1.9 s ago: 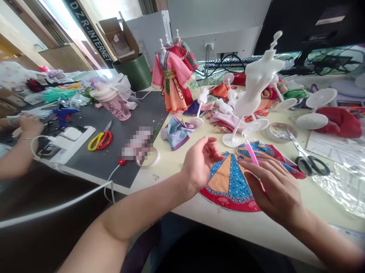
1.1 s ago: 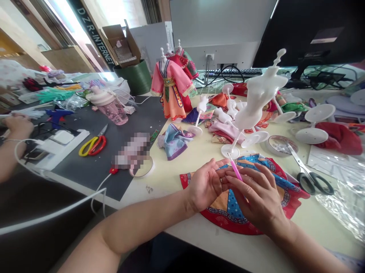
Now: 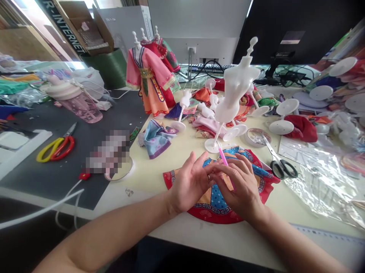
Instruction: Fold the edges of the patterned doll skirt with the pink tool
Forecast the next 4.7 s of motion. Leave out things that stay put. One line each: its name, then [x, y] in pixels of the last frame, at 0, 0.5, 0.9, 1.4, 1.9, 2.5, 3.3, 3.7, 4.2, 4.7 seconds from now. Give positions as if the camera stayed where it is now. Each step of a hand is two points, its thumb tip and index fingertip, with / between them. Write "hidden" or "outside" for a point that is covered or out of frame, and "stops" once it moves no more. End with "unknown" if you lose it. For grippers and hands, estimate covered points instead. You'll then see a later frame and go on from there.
pink pen-shaped tool: [226, 163] [235, 164] [235, 165] [235, 165] [233, 167] stops
left hand: [194, 152]/[212, 151] [210, 161]/[222, 160] [219, 171]/[218, 179] [219, 173]/[217, 179] [219, 174]/[215, 178] [219, 171]/[216, 178] [216, 168]/[217, 175] [215, 171]/[215, 177] [218, 175]/[215, 179] [218, 172]/[216, 178]
right hand: [219, 174]/[214, 168] [223, 175]/[222, 171] [221, 176]/[225, 175] [222, 175]/[223, 174] [222, 177]/[219, 174] [222, 175]/[218, 173] [224, 173]/[222, 169] [222, 175]/[220, 170] [222, 176]/[220, 172] [222, 176]/[217, 172]

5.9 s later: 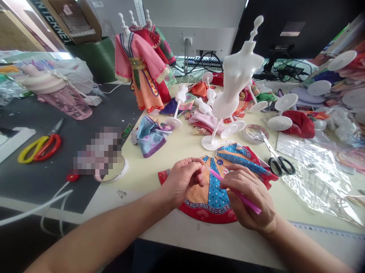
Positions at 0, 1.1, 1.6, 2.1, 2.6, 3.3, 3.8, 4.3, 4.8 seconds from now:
pink pen-shaped tool: [233, 190] [230, 186] [229, 187] [229, 186] [229, 186] [239, 185] [239, 176] [230, 208] [215, 212]
left hand: [203, 166]/[203, 165] [205, 164]/[207, 165] [206, 165]/[208, 165] [206, 165]/[208, 165] [207, 166]/[209, 167] [193, 153]/[195, 152] [179, 165]/[181, 165] [165, 186]/[167, 184] [156, 192]/[158, 189]
right hand: [231, 192]/[222, 186] [229, 188]/[218, 185] [228, 187]/[218, 184] [228, 187]/[218, 184] [227, 186]/[219, 183] [235, 187]/[228, 184] [242, 172]/[231, 171] [233, 208]/[224, 202] [214, 213]/[212, 210]

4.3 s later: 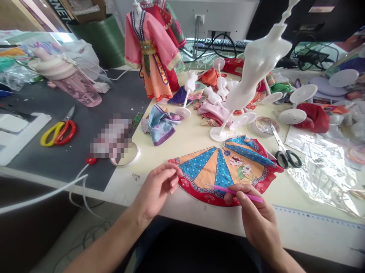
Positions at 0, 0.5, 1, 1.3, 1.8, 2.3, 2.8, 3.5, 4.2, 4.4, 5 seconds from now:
pink pen-shaped tool: [236, 193] [222, 196] [210, 199] [208, 200] [208, 201] [208, 202] [214, 203] [224, 205] [242, 219] [241, 221] [237, 217]
left hand: [177, 171]/[178, 170] [168, 176]/[170, 174] [168, 178]/[170, 178] [172, 185]/[178, 187] [173, 190]/[184, 187] [175, 199]/[189, 183] [177, 202]/[188, 182] [170, 195]/[181, 176] [210, 188]/[210, 178] [209, 186]/[208, 175] [210, 187]/[212, 181]
right hand: [239, 193]/[231, 188] [222, 196]/[219, 194] [209, 200]/[207, 199] [208, 201]/[205, 201] [209, 203]/[205, 202] [210, 203]/[206, 203] [213, 205]/[211, 206] [223, 205]/[220, 204] [242, 224]/[242, 222] [241, 224]/[240, 222] [238, 218]/[236, 217]

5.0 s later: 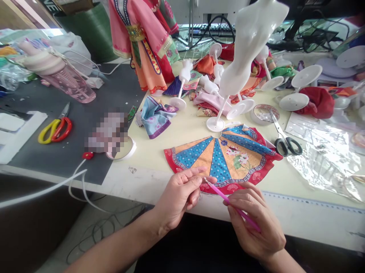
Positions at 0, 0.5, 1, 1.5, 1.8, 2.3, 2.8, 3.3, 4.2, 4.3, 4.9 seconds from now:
pink pen-shaped tool: [232, 204] [232, 203] [233, 203] [233, 204] [234, 203] [241, 204] [266, 197] [273, 185] [263, 159] [266, 157] [277, 154]
red, blue and orange patterned doll skirt: [221, 159] [221, 159] [221, 159] [221, 159] [221, 159] [221, 159] [221, 159] [225, 151] [223, 151] [223, 151] [226, 148]
left hand: [204, 177]/[208, 171] [204, 179]/[209, 176] [204, 180]/[209, 177] [204, 179]/[210, 176] [204, 179]/[209, 176] [194, 175]/[197, 178] [213, 170]/[216, 161] [217, 150]/[220, 145] [202, 164]/[203, 157] [204, 164]/[206, 159] [240, 145]/[235, 146]
right hand: [232, 206]/[229, 204] [233, 206]/[230, 203] [232, 205]/[230, 202] [232, 206]/[230, 201] [232, 205]/[231, 203] [240, 207]/[239, 202] [257, 197]/[259, 191] [266, 185]/[269, 178] [266, 166]/[257, 164] [269, 163]/[261, 161] [283, 164]/[275, 159]

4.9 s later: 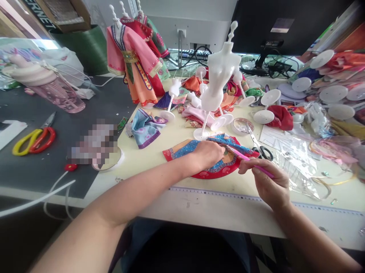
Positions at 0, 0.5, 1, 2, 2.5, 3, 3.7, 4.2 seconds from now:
pink pen-shaped tool: [249, 161] [246, 168] [230, 181] [228, 181] stops
left hand: [222, 153]/[219, 155] [192, 151]/[192, 152] [192, 164]/[193, 163] [200, 182]/[201, 178] [198, 181]/[201, 178] [199, 181]/[201, 178] [199, 182]/[206, 175] [197, 181]/[207, 176]
right hand: [254, 169]/[247, 165] [249, 175]/[239, 169] [233, 184]/[222, 181] [232, 182]/[225, 182] [232, 182]/[224, 181] [232, 183]/[223, 183] [231, 182]/[223, 180] [230, 180]/[223, 179]

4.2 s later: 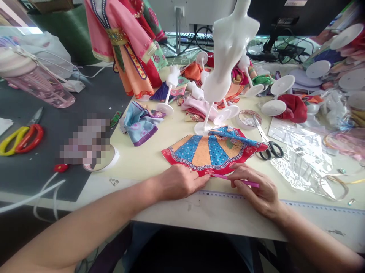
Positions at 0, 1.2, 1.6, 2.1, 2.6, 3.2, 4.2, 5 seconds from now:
pink pen-shaped tool: [235, 180] [242, 174] [242, 181] [245, 179] [253, 177] [251, 177] [251, 166] [251, 167]
red, blue and orange patterned doll skirt: [212, 152] [212, 152] [212, 152] [212, 152] [212, 152] [206, 162] [205, 166] [205, 166]
left hand: [199, 181]/[210, 175] [202, 164]/[207, 160] [191, 143]/[205, 145] [198, 153]/[203, 157] [208, 187]/[213, 182] [204, 189]/[208, 180] [196, 122]/[200, 126] unknown
right hand: [236, 182]/[229, 180] [245, 176]/[236, 174] [242, 186]/[234, 179] [245, 185]/[238, 178] [251, 181]/[246, 175] [247, 181]/[244, 173] [247, 174]/[242, 164] [247, 174]/[241, 165]

